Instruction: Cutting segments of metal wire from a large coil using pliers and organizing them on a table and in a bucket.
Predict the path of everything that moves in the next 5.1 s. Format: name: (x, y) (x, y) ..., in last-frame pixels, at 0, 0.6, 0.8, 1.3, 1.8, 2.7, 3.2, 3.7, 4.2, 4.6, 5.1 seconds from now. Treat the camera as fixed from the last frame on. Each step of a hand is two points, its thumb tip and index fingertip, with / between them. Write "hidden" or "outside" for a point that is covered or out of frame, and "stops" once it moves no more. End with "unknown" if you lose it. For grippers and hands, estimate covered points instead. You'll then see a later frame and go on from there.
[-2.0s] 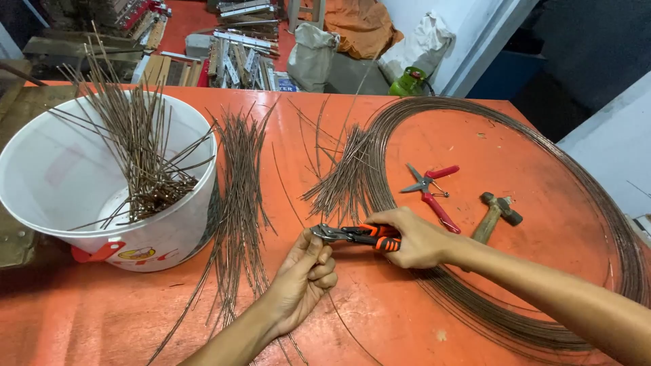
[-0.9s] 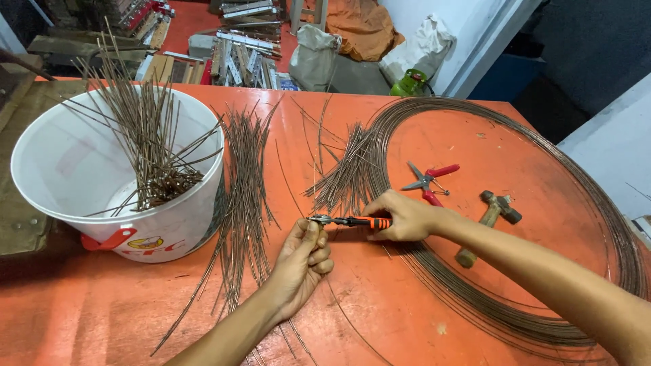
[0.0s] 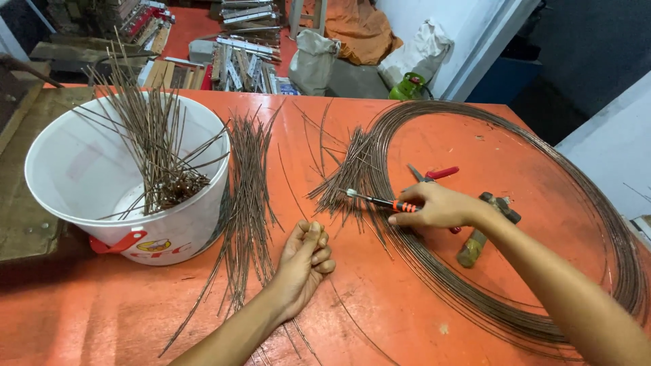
long copper wire strand of the coil: (335, 291) (322, 282) (319, 276) (329, 264) (334, 231) (315, 227) (314, 219) (316, 226) (317, 229) stops
left hand: (317, 226)/(315, 232) (300, 213)/(301, 218) (294, 207)/(295, 213) (290, 199)/(298, 204) (327, 215)/(314, 185) (300, 207)/(297, 182) (300, 207)/(298, 182) (308, 208)/(295, 186) (316, 213)/(294, 185) (314, 214)/(294, 185) (306, 194)/(294, 173)
right hand: (387, 220)/(419, 217) (378, 224)/(382, 204) (364, 331)/(350, 299) (394, 336)/(376, 308) (350, 252)/(333, 232) (332, 239)/(317, 223) (334, 237)/(315, 221) (326, 242)/(322, 228) (330, 249)/(328, 243) (328, 253)/(324, 245) (337, 248)/(332, 246)

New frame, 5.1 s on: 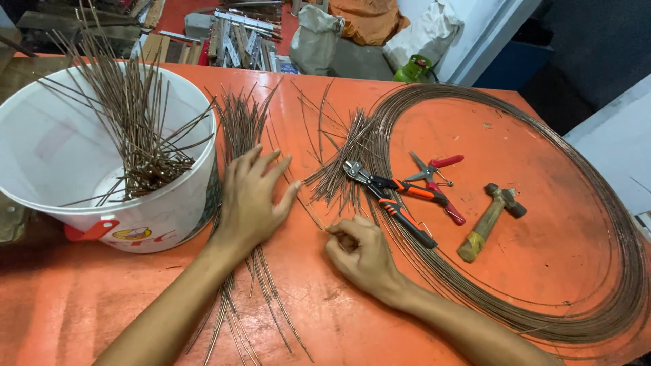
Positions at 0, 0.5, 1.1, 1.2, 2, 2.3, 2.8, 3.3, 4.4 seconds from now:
orange and black cutting pliers: (384, 191) (384, 191) (384, 191) (384, 191) (384, 191) (384, 191) (391, 182) (376, 222) (374, 224)
long copper wire strand of the coil: (317, 224) (335, 218) (338, 227) (339, 227) (334, 230) (354, 287) (351, 286) (351, 290) (350, 299)
left hand: (300, 183)/(288, 160) (336, 228)/(345, 226) (340, 229)/(356, 242) (340, 233)/(352, 236) (334, 229)/(340, 259) (323, 219)/(327, 247) (321, 218)/(336, 239) (323, 218)/(335, 242) (329, 226)/(340, 247)
right hand: (333, 241)/(328, 238) (342, 228)/(340, 225) (346, 236)/(340, 236) (350, 241)/(340, 233) (365, 237)/(359, 209) (366, 211)/(386, 165) (403, 205)/(401, 168) (399, 245)/(369, 214) (387, 251)/(391, 235)

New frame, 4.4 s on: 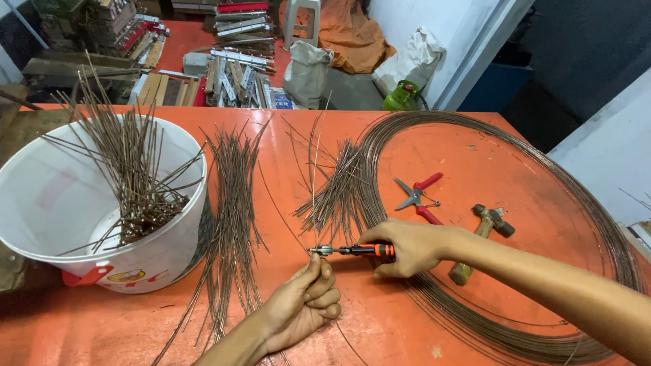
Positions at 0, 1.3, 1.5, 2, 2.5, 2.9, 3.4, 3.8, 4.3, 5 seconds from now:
orange and black cutting pliers: (361, 250) (358, 254) (359, 254) (375, 208) (357, 215) (359, 202) (365, 206) stops
long copper wire strand of the coil: (339, 327) (338, 334) (342, 334) (341, 329) (339, 325) (337, 323) (338, 316) (337, 309) (327, 290) (314, 237)
left hand: (317, 255)/(327, 275) (320, 258)/(328, 281) (321, 258)/(330, 284) (312, 253)/(325, 279) (308, 251)/(323, 271) (305, 250)/(320, 269) (302, 246)/(318, 265) (298, 244)/(316, 263) (282, 218)/(302, 231) (295, 245)/(285, 215)
right hand: (374, 277)/(377, 261) (385, 265)/(373, 263) (382, 259)/(382, 265) (366, 232)/(389, 229) (351, 227)/(362, 230) (342, 221)/(363, 194) (346, 218)/(368, 190) (352, 275)/(343, 258) (382, 350)/(362, 322) (315, 251)/(313, 240)

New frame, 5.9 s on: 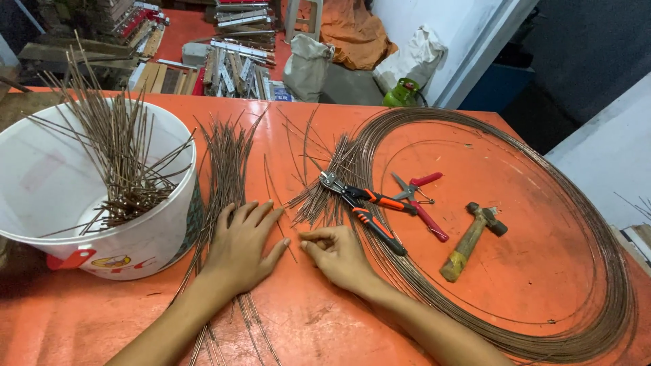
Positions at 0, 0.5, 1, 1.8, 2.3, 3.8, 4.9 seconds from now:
long copper wire strand of the coil: (299, 235) (294, 234) (292, 234) (287, 236) (300, 254) (299, 257) (316, 248)
left hand: (287, 238)/(280, 212) (285, 240)/(287, 216) (285, 239)/(285, 217) (281, 228)/(279, 221) (295, 236)/(279, 220) (296, 240)/(277, 222) (315, 251)/(326, 264)
right hand: (306, 244)/(299, 234) (303, 244)/(297, 235) (303, 246)/(295, 237) (298, 250)/(290, 243) (309, 272)/(305, 261) (313, 273)/(305, 276) (329, 260)/(320, 256)

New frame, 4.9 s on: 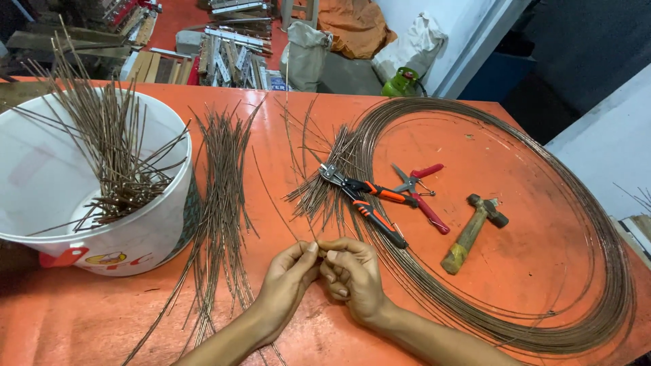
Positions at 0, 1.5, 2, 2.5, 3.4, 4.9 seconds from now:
orange and black cutting pliers: (361, 194) (361, 194) (381, 213) (362, 239) (359, 247) (355, 245)
long copper wire strand of the coil: (316, 242) (329, 297) (325, 299) (326, 299) (324, 307) (325, 314)
left hand: (316, 245)/(327, 258) (305, 239)/(309, 252) (306, 239)/(307, 253) (306, 238)/(308, 249) stops
right hand: (329, 254)/(320, 249) (361, 224)/(376, 178) (403, 245)/(368, 200) (395, 263)/(357, 231) (369, 273)/(345, 228) (370, 257)/(374, 265)

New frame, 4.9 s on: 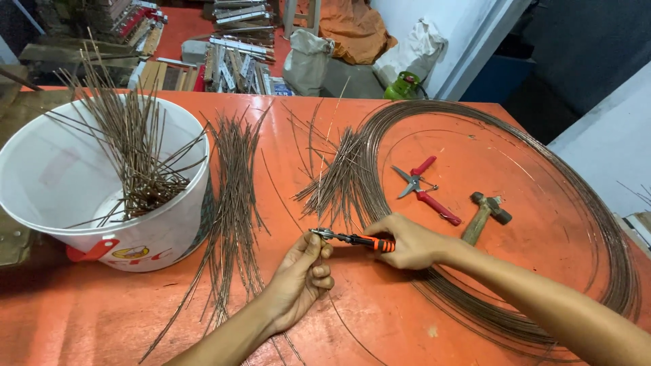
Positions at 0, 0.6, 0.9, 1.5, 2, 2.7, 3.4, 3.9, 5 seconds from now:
orange and black cutting pliers: (361, 240) (370, 206) (369, 211) (361, 195) stops
long copper wire strand of the coil: (334, 305) (334, 301) (333, 301) (329, 296) (321, 279) (324, 245) (307, 218) (301, 217) (307, 232)
left hand: (318, 240)/(318, 242) (318, 238)/(314, 244) (317, 237)/(312, 242) (308, 232)/(306, 238) (295, 215)/(296, 218) (293, 213)/(283, 181) (292, 220)/(285, 198) (293, 221)/(292, 197) (292, 219)/(288, 201)
right hand: (375, 251)/(379, 259) (374, 234)/(381, 231) (368, 233)/(394, 231) (347, 209)/(367, 180) (348, 279)/(334, 254) (324, 256)/(320, 239) (313, 231)/(307, 219) (309, 232)/(303, 220) (315, 251)/(306, 228)

